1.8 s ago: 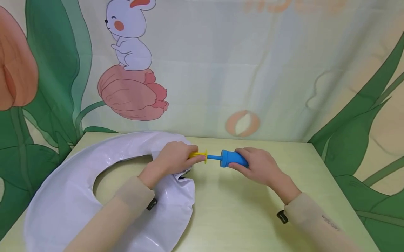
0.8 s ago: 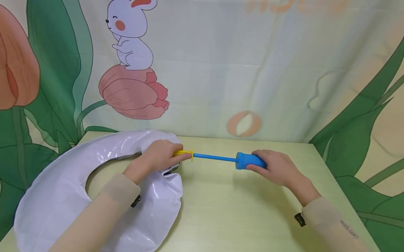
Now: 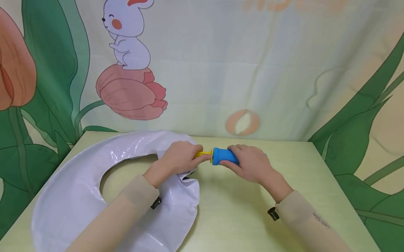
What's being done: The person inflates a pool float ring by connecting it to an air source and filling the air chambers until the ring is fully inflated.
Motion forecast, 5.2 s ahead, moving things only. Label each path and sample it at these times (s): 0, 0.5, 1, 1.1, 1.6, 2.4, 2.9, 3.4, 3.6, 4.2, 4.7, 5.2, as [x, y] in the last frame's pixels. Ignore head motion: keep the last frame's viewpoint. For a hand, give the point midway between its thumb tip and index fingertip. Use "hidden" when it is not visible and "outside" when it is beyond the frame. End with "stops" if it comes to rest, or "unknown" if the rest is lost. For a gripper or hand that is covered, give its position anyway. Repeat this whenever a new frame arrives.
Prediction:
white inflatable pool ring: [85, 189] [73, 189] [67, 189] [68, 189] [83, 189] [68, 187] [80, 189] [79, 188] [72, 187] [77, 187] [85, 189] [69, 189]
blue hand pump with yellow nozzle: [220, 157] [232, 159] [237, 157] [234, 158] [218, 158] [239, 158] [223, 156] [227, 157] [235, 155] [230, 153] [223, 157] [240, 157]
left hand: [198, 155] [184, 155] [180, 153] [183, 154] [195, 156] [179, 152] [193, 154] [188, 154] [181, 151] [189, 152] [194, 156] [179, 152]
right hand: [218, 155] [232, 157] [237, 156] [234, 156] [216, 156] [240, 156] [223, 155] [227, 156] [236, 154] [230, 152] [223, 156] [241, 155]

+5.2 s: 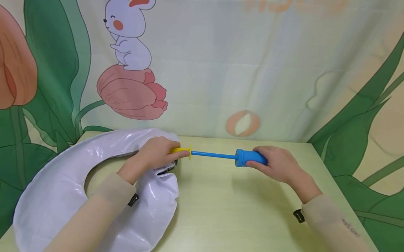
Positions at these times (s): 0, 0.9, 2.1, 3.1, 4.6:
white inflatable pool ring: [70, 188] [86, 188] [88, 188] [72, 188] [70, 189]
blue hand pump with yellow nozzle: [239, 157] [224, 159] [219, 159] [233, 157] [227, 156]
left hand: [179, 152] [194, 157] [197, 157] [186, 153] [190, 153]
right hand: [240, 155] [224, 157] [218, 157] [234, 155] [228, 155]

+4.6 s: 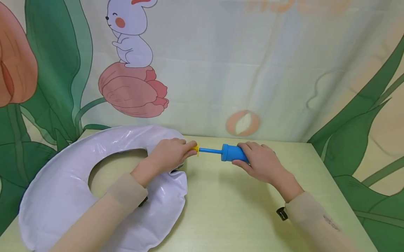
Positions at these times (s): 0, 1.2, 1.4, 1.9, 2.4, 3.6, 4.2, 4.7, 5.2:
white inflatable pool ring: [73, 185] [70, 183] [75, 184] [82, 184] [71, 183] [71, 183] [76, 182] [79, 182] [71, 181]
blue hand pump with yellow nozzle: [227, 153] [235, 151] [226, 153] [220, 155] [239, 150] [231, 157] [225, 154] [221, 155] [236, 150]
right hand: [228, 152] [235, 150] [226, 151] [220, 155] [240, 150] [232, 155] [223, 152] [221, 154] [237, 149]

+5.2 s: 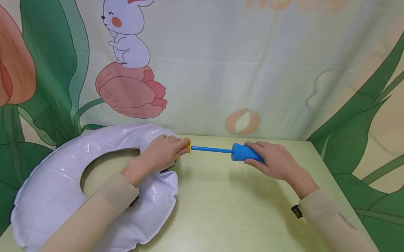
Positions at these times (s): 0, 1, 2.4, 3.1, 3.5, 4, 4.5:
white inflatable pool ring: [66, 184] [72, 185] [66, 183] [83, 185] [73, 184] [70, 183] [85, 184]
blue hand pump with yellow nozzle: [236, 152] [238, 156] [235, 153] [218, 152] [223, 154] [235, 151] [218, 154]
left hand: [185, 148] [188, 150] [184, 148] [198, 150] [188, 148] [187, 147] [199, 152]
right hand: [236, 151] [238, 155] [236, 151] [218, 150] [224, 151] [236, 150] [217, 152]

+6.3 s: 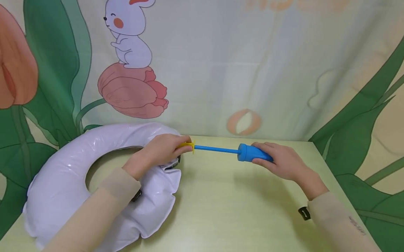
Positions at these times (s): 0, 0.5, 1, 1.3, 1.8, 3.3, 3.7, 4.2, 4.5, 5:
white inflatable pool ring: [71, 182] [80, 184] [77, 182] [66, 182] [79, 183] [82, 184] [74, 184] [69, 184] [79, 183] [79, 183]
blue hand pump with yellow nozzle: [242, 153] [224, 152] [224, 153] [239, 152] [226, 149] [218, 150] [230, 153] [240, 151] [228, 148] [225, 153]
left hand: [187, 147] [196, 150] [195, 150] [185, 147] [195, 148] [198, 149] [194, 149] [190, 147] [198, 147] [200, 150]
right hand: [242, 151] [223, 151] [224, 151] [239, 151] [225, 148] [217, 148] [230, 150] [240, 148] [228, 147] [225, 150]

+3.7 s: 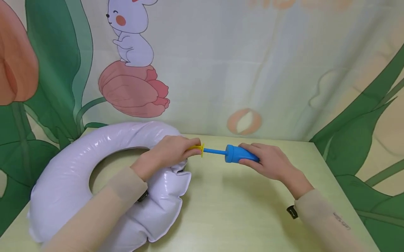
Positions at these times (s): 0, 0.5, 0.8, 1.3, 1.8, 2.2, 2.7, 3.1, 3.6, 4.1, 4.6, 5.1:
white inflatable pool ring: [74, 183] [69, 183] [79, 182] [78, 182] [65, 183] [78, 182] [74, 182] [65, 181] [74, 180] [71, 180] [62, 179] [78, 179]
blue hand pump with yellow nozzle: [231, 154] [241, 152] [229, 149] [226, 154] [242, 155] [225, 153] [231, 156] [244, 154] [224, 148] [228, 153] [241, 148] [224, 149]
right hand: [231, 151] [241, 150] [229, 147] [226, 151] [241, 152] [223, 152] [231, 153] [244, 151] [223, 146] [228, 151] [240, 147] [223, 146]

